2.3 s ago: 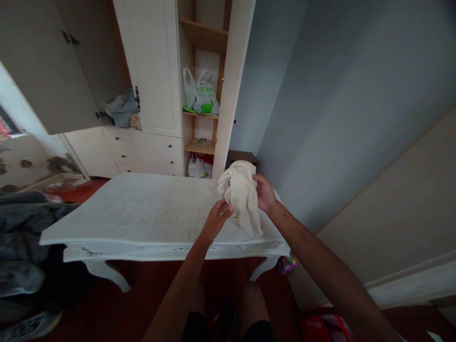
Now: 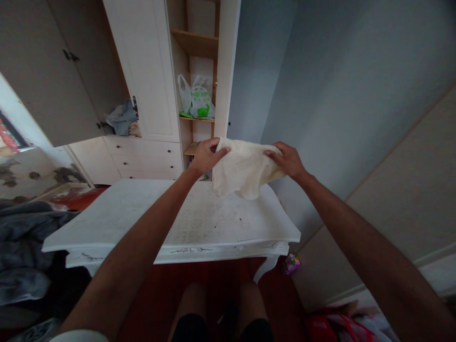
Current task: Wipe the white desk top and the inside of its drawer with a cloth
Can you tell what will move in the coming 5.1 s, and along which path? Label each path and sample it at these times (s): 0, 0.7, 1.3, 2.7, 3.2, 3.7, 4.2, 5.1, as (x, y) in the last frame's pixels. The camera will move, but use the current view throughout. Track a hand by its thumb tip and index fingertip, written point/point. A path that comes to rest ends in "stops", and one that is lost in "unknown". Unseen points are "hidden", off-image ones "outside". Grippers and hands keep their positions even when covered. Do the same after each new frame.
cream cloth: (244, 168) (233, 217) stops
white desk drawer: (239, 250) (239, 250) (239, 250) (237, 250) (238, 262) (240, 277) (246, 280) (247, 292)
left hand: (230, 149)/(226, 148) (221, 196)/(217, 193) (235, 255)/(235, 254) (238, 247)/(243, 253) (243, 271)/(249, 278) (248, 306)/(248, 317) (250, 315)/(249, 328) (254, 339)/outside
right hand: (264, 151)/(267, 154) (248, 200)/(251, 199) (242, 220)/(240, 214) (259, 206)/(260, 208) (260, 207)/(259, 209) (260, 207)/(260, 209) (260, 206)/(260, 209) (252, 211)/(253, 213)

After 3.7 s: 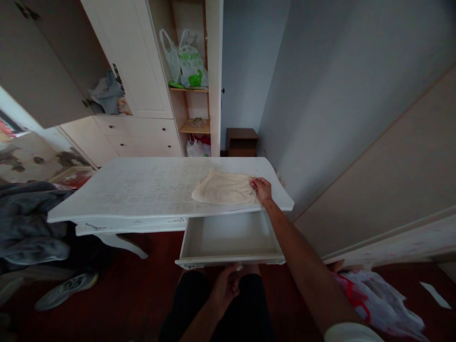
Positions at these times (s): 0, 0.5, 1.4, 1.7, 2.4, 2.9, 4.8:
cream cloth: (226, 188) (226, 188) (225, 188) (222, 190) (225, 187) (236, 208) (255, 253)
white desk drawer: (230, 240) (236, 244) (236, 253) (236, 252) (235, 260) stops
left hand: (237, 263)/(239, 272) (240, 270)/(239, 279) (243, 287)/(245, 298) (245, 282)/(248, 299) (233, 312)/(240, 315) (202, 270)/(209, 253) (236, 306)/(233, 311)
right hand: (253, 179)/(253, 181) (254, 179)/(254, 181) (246, 183)/(247, 186) (229, 193)/(233, 188) (235, 195)/(231, 188) (248, 196)/(244, 185) (262, 243)/(260, 244)

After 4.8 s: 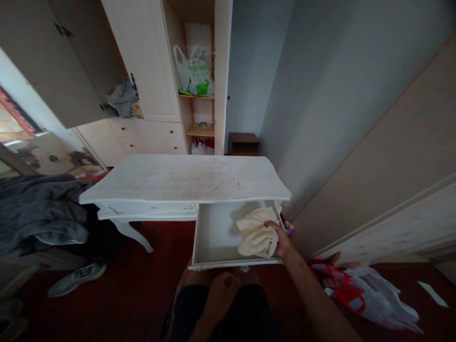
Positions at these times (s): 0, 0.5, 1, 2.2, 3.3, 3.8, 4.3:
cream cloth: (256, 233) (254, 227) (252, 222) (207, 217) (211, 259) (266, 254) (263, 248)
left hand: (240, 273)/(238, 279) (248, 265)/(248, 268) (247, 270)/(245, 274) unknown

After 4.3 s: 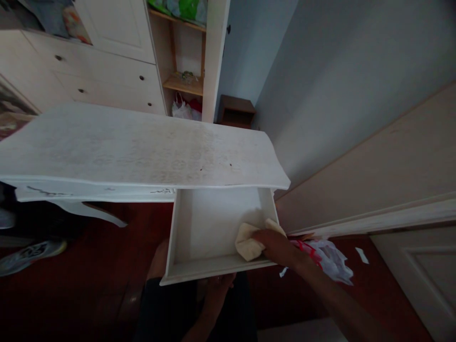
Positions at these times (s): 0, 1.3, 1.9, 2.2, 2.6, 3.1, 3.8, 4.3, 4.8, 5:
cream cloth: (251, 241) (250, 198) (265, 251) (274, 235) (275, 234) (238, 257) (182, 211) (209, 210) (190, 217) (189, 232)
left hand: (235, 269)/(232, 274) (193, 173)/(190, 165) (194, 173)/(191, 164) (192, 174)/(191, 165) (191, 173)/(190, 165) (193, 176)/(193, 168) (177, 169)/(181, 165) (179, 173)/(183, 167) stops
right hand: (266, 248)/(251, 241) (247, 198)/(244, 193) (266, 246)/(261, 246) (276, 218)/(264, 215) (289, 229)/(268, 217) (251, 258)/(232, 249) (177, 211)/(169, 204) (219, 200)/(220, 194) (186, 208)/(186, 197) (189, 228)/(186, 218)

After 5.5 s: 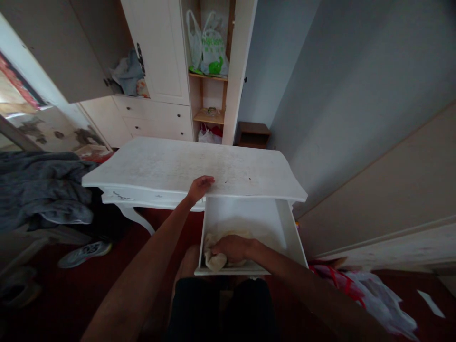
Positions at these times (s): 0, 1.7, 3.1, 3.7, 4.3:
cream cloth: (219, 253) (192, 242) (189, 269) (197, 214) (194, 227)
left hand: (214, 182)/(214, 180) (185, 246)/(192, 232) (189, 275)/(190, 264) (201, 216)/(197, 212) (201, 225)/(199, 223)
right hand: (225, 262)/(214, 260) (188, 253)/(189, 241) (253, 277)/(249, 276) stops

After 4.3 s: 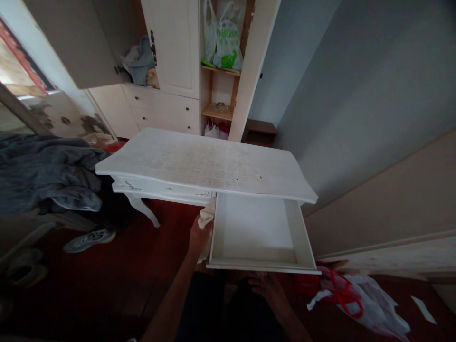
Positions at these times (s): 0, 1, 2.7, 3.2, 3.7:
cream cloth: (206, 220) (197, 207) (268, 234) (261, 205) (252, 206)
left hand: (213, 219)/(210, 217) (219, 202)/(222, 194) (294, 255)/(292, 257) (282, 207)/(285, 205) (273, 209)/(280, 204)

